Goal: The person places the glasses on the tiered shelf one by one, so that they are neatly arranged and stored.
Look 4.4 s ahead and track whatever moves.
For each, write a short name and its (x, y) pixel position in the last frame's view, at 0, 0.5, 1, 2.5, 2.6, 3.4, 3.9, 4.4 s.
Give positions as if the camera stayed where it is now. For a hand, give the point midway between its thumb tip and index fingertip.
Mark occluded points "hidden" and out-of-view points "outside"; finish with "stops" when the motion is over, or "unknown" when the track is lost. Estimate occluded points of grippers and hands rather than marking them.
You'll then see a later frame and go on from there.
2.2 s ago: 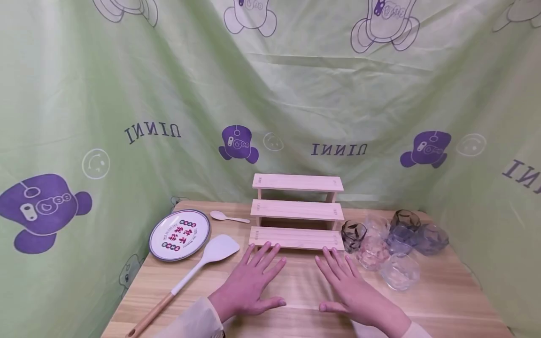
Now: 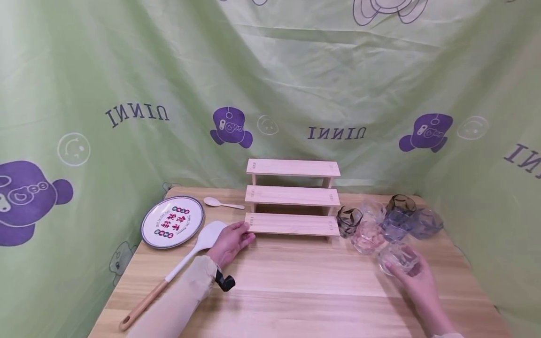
clear glass tumbler: (399, 261) (400, 249) (368, 222) (261, 152) stops
right hand: (401, 257) (401, 245) (366, 218) (259, 151) (259, 151) (272, 151) (339, 180) (379, 225)

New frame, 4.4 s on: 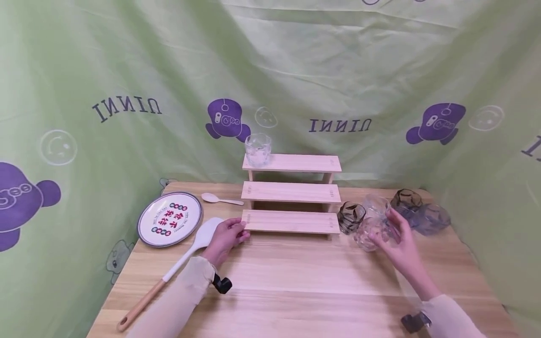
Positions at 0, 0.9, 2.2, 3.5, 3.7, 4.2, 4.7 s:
pink glass tumbler: (370, 235) (374, 241) (374, 240) (364, 210) (347, 193) (302, 159) (293, 150)
right hand: (384, 223) (378, 240) (375, 238) (361, 206) (345, 188) (297, 154) (286, 145)

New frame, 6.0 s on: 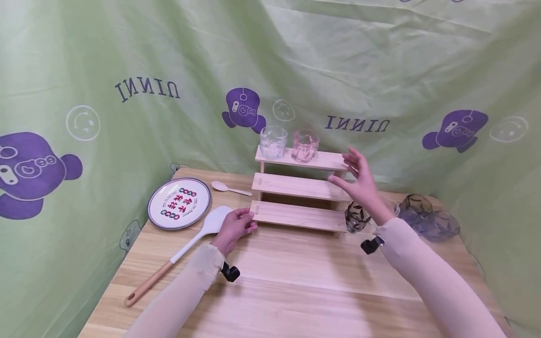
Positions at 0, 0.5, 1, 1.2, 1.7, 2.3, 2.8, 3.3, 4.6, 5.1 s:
dark smoky glass tumbler: (358, 217) (358, 217) (361, 217) (361, 218) (365, 226) (366, 229) (366, 232) (364, 232) (367, 221) (359, 171)
right hand: (342, 164) (364, 197) (365, 208) (366, 210) (368, 219) (371, 226) (371, 228) (367, 229) (366, 216) (359, 165)

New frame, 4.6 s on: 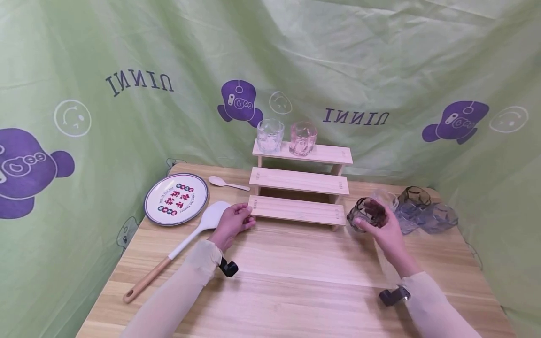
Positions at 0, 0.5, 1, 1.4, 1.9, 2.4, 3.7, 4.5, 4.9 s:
dark smoky glass tumbler: (366, 215) (358, 165) (336, 144) stops
clear glass tumbler: (386, 200) (386, 200) (386, 200) (386, 200) (386, 200) (375, 203) (367, 217) stops
right hand: (365, 210) (358, 158) (336, 136) (338, 134) (373, 159) (376, 192) (372, 212) (372, 219) (371, 218)

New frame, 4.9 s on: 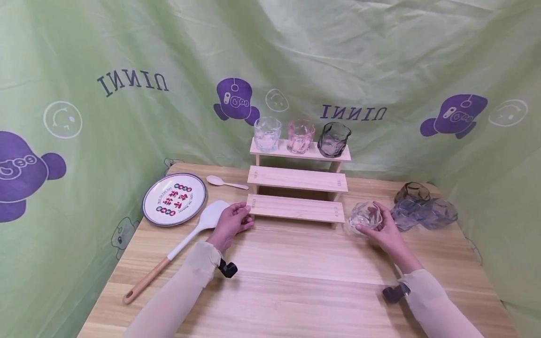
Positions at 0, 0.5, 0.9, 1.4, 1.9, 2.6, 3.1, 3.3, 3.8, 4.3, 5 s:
clear glass tumbler: (365, 218) (366, 219) (367, 220) (371, 208) (336, 183) (275, 164) (268, 165) stops
blue glass tumbler: (407, 214) (407, 214) (407, 214) (407, 214) (407, 214) (407, 214) (407, 214) (407, 214) (407, 214) (402, 214) (388, 214)
right hand: (370, 214) (368, 216) (370, 216) (370, 203) (334, 180) (272, 162) (265, 161) (272, 161) (345, 190) (412, 207) (397, 209)

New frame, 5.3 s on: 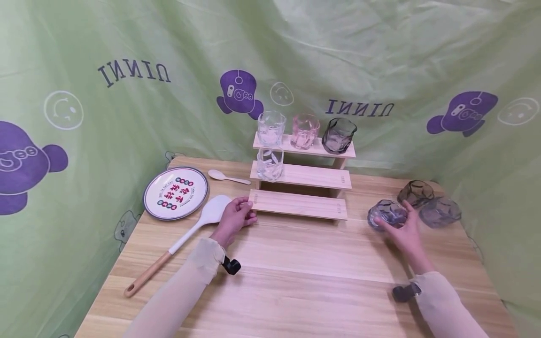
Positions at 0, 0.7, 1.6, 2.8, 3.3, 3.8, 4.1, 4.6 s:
blue glass tumbler: (386, 216) (381, 216) (381, 201) (303, 163) stops
right hand: (394, 210) (384, 211) (381, 195) (299, 160) (305, 161) (376, 173) (434, 181) (447, 204)

